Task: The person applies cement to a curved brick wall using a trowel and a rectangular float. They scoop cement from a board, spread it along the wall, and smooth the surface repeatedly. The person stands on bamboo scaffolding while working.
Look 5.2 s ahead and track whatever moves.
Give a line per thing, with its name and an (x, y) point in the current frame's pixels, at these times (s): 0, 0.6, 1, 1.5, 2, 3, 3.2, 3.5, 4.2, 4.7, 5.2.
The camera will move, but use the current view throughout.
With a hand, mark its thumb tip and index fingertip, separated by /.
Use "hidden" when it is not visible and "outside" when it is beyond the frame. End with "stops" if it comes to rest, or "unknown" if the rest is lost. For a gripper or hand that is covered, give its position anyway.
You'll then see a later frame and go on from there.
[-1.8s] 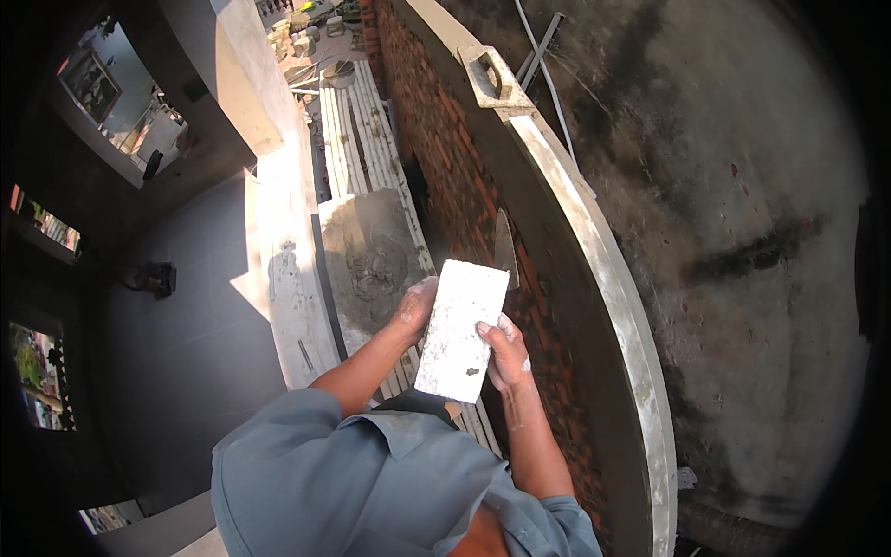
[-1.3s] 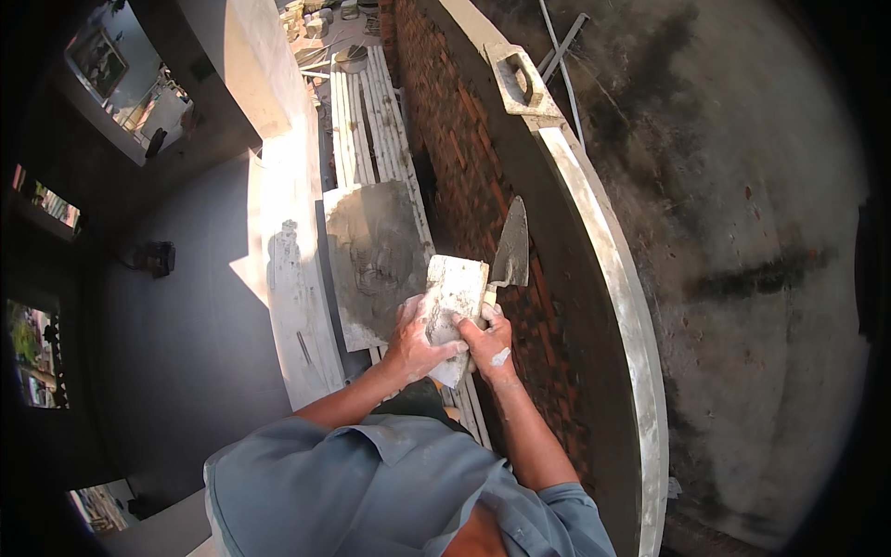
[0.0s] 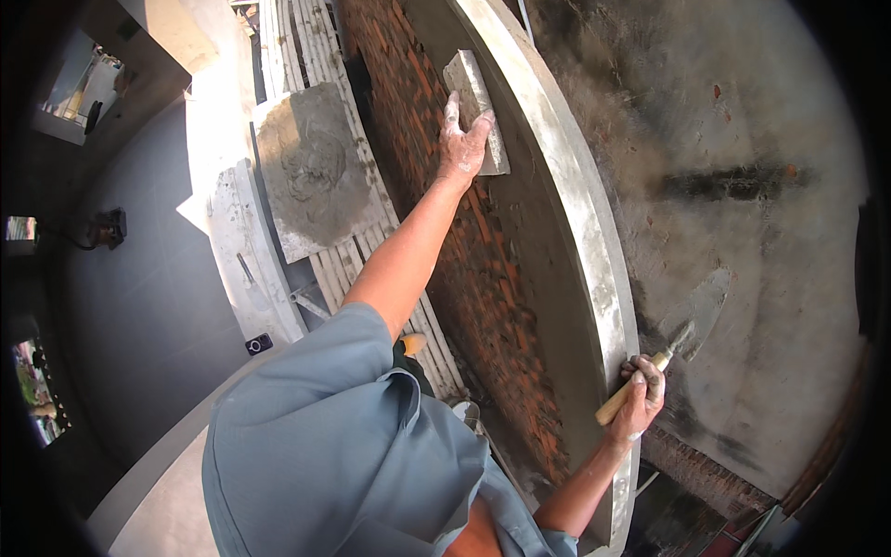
white rectangular foam float: (477, 111) (447, 45) (468, 88) (506, 137) (533, 207) (470, 132) (455, 181) (343, 210) (256, 256) (280, 276) (294, 280)
pointed trowel with wooden handle: (678, 338) (679, 345) (677, 345) (677, 343) (677, 343) (678, 344) (683, 349) (504, 250) (321, 199) (324, 243) (335, 211)
left hand: (492, 123)/(457, 97) (444, 32)/(418, 34) (473, 76)/(437, 73) (515, 141)/(482, 118) (546, 228)/(507, 181) (481, 122)/(445, 117) (454, 175)/(448, 169) (340, 205)/(344, 203) (247, 254)/(255, 249) (272, 275)/(279, 275) (287, 279)/(294, 281)
right hand: (640, 374)/(639, 362) (638, 382)/(639, 370) (635, 383)/(637, 369) (633, 376)/(636, 363) (634, 370)/(634, 357) (636, 375)/(637, 363) (640, 377)/(643, 362) (466, 311)/(454, 280) (328, 220)/(340, 220) (330, 250)/(341, 254) (341, 214)/(353, 218)

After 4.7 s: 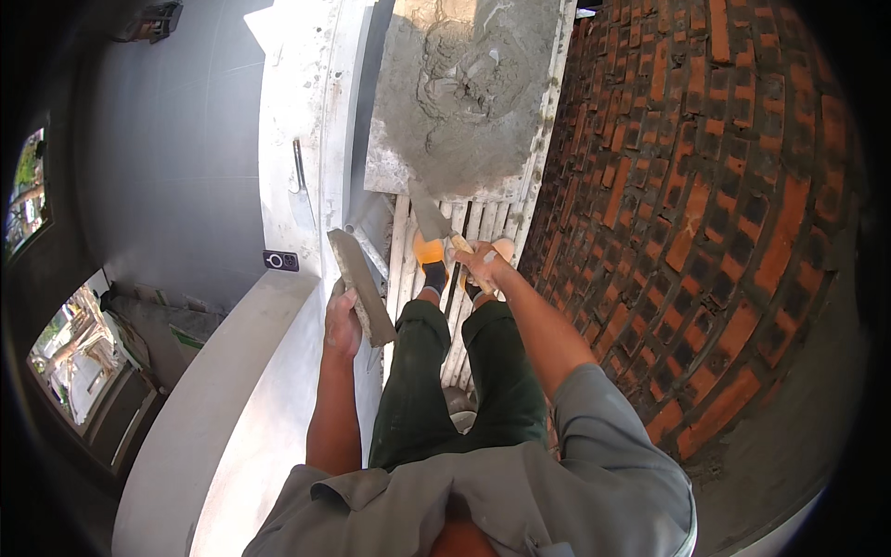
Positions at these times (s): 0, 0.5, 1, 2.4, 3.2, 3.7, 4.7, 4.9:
white rectangular foam float: (362, 287) (375, 275) (378, 269) (281, 182) (723, 451) (788, 402) hidden (789, 477)
pointed trowel with wooden handle: (443, 230) (471, 162) (490, 142) (627, 331) outside outside stops
left hand: (351, 291)/(358, 271) (367, 278)/(372, 264) (368, 273)/(376, 256) (98, 240)/(220, 36) (711, 467)/(734, 427) (801, 408)/(800, 381) unknown
right hand: (449, 252)/(458, 259) (477, 175)/(489, 186) (492, 164)/(514, 161) (571, 393)/(594, 379) outside outside outside outside

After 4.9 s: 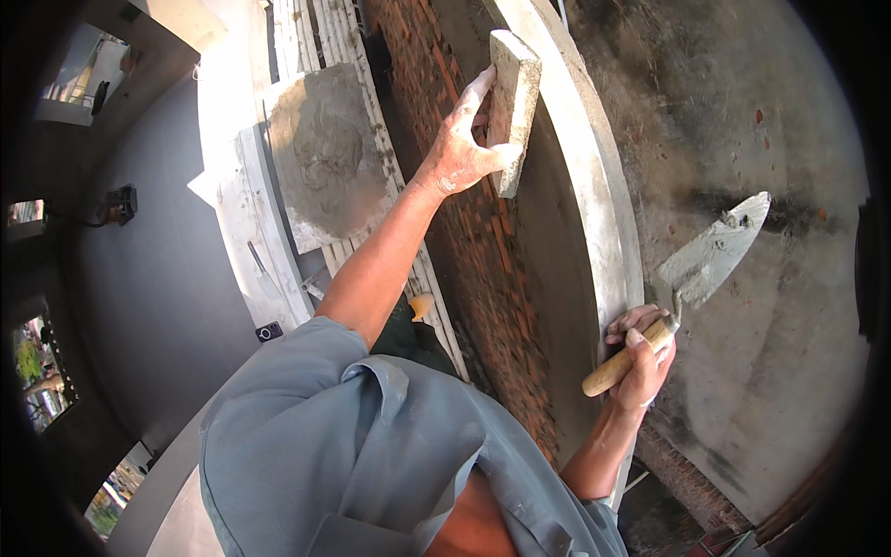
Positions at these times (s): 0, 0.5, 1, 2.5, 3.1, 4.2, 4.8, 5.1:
white rectangular foam float: (511, 111) (528, 246) (499, 156) (496, 88) (479, 92) (487, 126) (483, 103) (495, 164)
left hand: (519, 152)/(492, 66) (526, 280)/(514, 197) (502, 155)/(473, 138) (508, 105)/(466, 57) (482, 70)/(452, 63) (490, 117)/(464, 101) (490, 116)/(456, 94) (500, 161)/(467, 136)
right hand: (636, 337)/(638, 331) (638, 329)/(644, 312) (636, 334)/(638, 322) (633, 336)/(638, 337) stops

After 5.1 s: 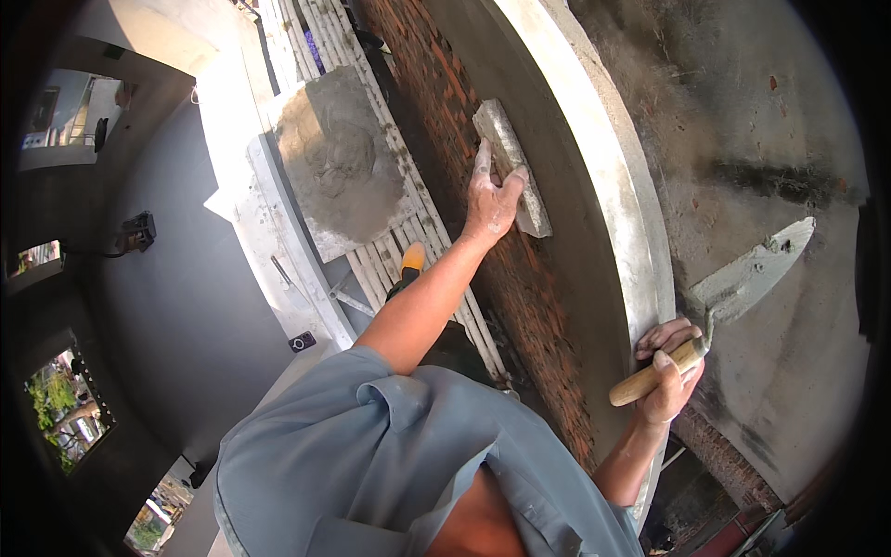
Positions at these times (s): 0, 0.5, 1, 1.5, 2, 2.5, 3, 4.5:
white rectangular foam float: (512, 167) (578, 210) (544, 135) (523, 166) (513, 181) (512, 154) (608, 296) (553, 259)
pointed trowel with wooden handle: (714, 309) (714, 308) (712, 304) (711, 302) (712, 307) (713, 305) (712, 311) (700, 423)
left hand: (518, 165)/(480, 138) (588, 244)/(541, 167) (556, 162)/(500, 112) (524, 152)/(488, 141) (523, 168)/(486, 151) (523, 156)/(481, 127) (602, 333)/(579, 268) (568, 270)/(530, 231)
right hand: (664, 357)/(668, 355) (662, 355)/(667, 344) (659, 348)/(664, 333) (659, 346)/(662, 332) (660, 355)/(666, 346) (659, 354)/(664, 345) (667, 347)/(667, 325) (663, 450)/(666, 438)

